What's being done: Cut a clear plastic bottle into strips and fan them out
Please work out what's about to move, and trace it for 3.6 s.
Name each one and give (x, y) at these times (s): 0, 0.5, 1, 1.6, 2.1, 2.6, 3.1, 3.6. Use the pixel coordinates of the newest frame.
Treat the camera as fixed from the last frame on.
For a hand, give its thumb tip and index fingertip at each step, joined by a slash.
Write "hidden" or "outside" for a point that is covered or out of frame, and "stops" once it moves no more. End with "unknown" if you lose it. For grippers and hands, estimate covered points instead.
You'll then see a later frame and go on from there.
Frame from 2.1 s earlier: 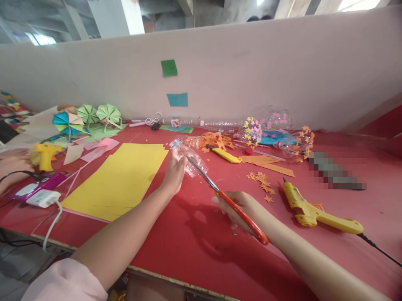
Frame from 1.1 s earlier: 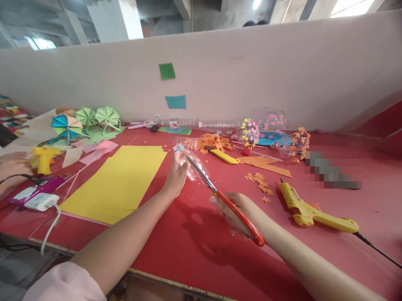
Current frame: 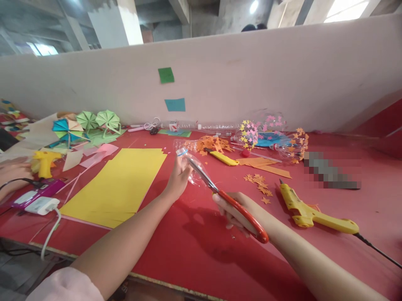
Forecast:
clear plastic bottle top: (191, 166) (190, 165) (178, 161) (181, 160) (178, 160) (176, 160) (174, 160) (179, 162)
left hand: (193, 162)/(190, 156) (194, 163)/(191, 155) (185, 158)/(180, 153) (177, 156)/(180, 154) (174, 156)/(175, 155) (177, 154)/(175, 155) (174, 154)/(173, 154) (180, 155)/(177, 156)
right hand: (208, 195)/(227, 214) (206, 199)/(229, 215) (209, 196)/(225, 212) (211, 195)/(227, 209) (213, 202)/(236, 207) (211, 204)/(236, 211) (209, 205)/(229, 215) (209, 208)/(232, 216)

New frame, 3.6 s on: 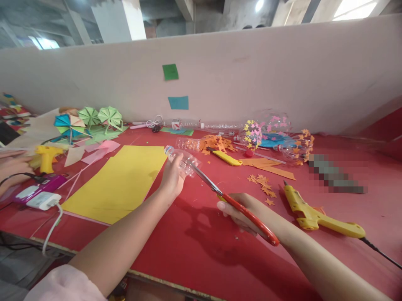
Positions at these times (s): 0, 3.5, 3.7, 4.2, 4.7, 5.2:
clear plastic bottle top: (182, 161) (193, 164) (195, 165) (195, 166) (182, 159) (186, 162)
left hand: (184, 153)/(180, 154) (196, 160)/(192, 156) (200, 163)/(194, 156) (202, 163)/(196, 158) (189, 156)/(183, 154) (183, 151)/(185, 154)
right hand: (213, 208)/(235, 217) (213, 195)/(232, 214) (213, 195)/(234, 215) (209, 200)/(232, 213) (214, 195)/(229, 214) (214, 196)/(231, 210)

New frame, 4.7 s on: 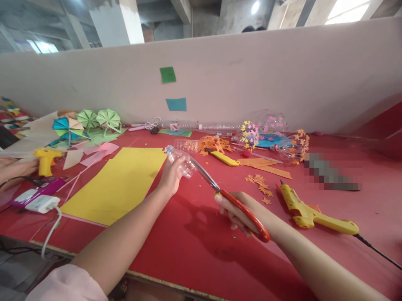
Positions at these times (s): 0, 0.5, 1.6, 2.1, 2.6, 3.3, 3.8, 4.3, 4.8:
left hand: (187, 157)/(181, 155) (180, 153)/(183, 155) (175, 155)/(175, 155) (181, 156)/(180, 157) (179, 154)/(177, 155) (178, 153)/(174, 153) (180, 154)/(177, 153) (178, 151)/(174, 150) (178, 151)/(174, 148)
right hand: (212, 196)/(226, 214) (212, 196)/(228, 210) (212, 206)/(229, 218) (211, 207)/(227, 219) (210, 201)/(227, 218) (209, 203)/(225, 218) (212, 201)/(221, 219) (214, 200)/(223, 224) (214, 203)/(221, 228)

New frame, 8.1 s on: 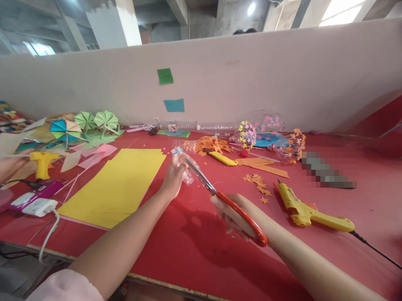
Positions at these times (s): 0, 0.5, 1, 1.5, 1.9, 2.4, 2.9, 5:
clear plastic bottle top: hidden (187, 166) (182, 163) (177, 160) (180, 160) (179, 160) (174, 157) hidden
right hand: (206, 198)/(224, 216) (206, 199)/(226, 215) (206, 197)/(224, 215) (210, 196)/(222, 216) (208, 197)/(224, 213) (209, 201)/(228, 213) (212, 207)/(226, 219) (207, 209)/(222, 221)

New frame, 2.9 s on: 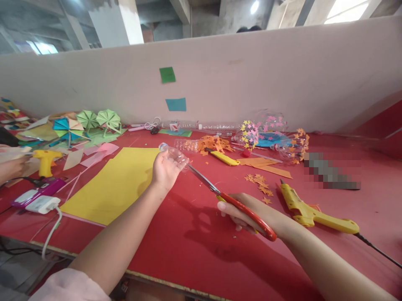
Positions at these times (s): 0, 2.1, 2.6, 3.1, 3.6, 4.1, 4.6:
clear plastic bottle top: (175, 156) hidden (179, 160) (180, 159) (179, 160) (183, 161) (185, 162)
right hand: (213, 206)/(228, 219) (209, 208)/(224, 221) (208, 202)/(225, 220) (209, 198)/(221, 217) (206, 200)/(227, 217) (209, 197)/(225, 216) (209, 195)/(224, 216)

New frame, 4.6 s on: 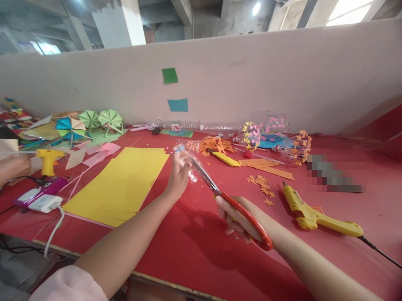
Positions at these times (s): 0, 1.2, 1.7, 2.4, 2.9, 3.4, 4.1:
clear plastic bottle top: (187, 162) (193, 166) (193, 165) (178, 159) (183, 158) (183, 158) (181, 160)
left hand: (190, 157)/(187, 156) (198, 163)/(192, 158) (201, 163)/(194, 157) (180, 154)/(174, 153) (183, 158)/(181, 153) (180, 155)/(182, 153) (184, 155)/(180, 155)
right hand: (211, 196)/(225, 216) (211, 200)/(232, 214) (213, 193)/(227, 214) (213, 201)/(234, 211) (211, 201)/(231, 213) (212, 203)/(235, 211) (212, 202)/(229, 218)

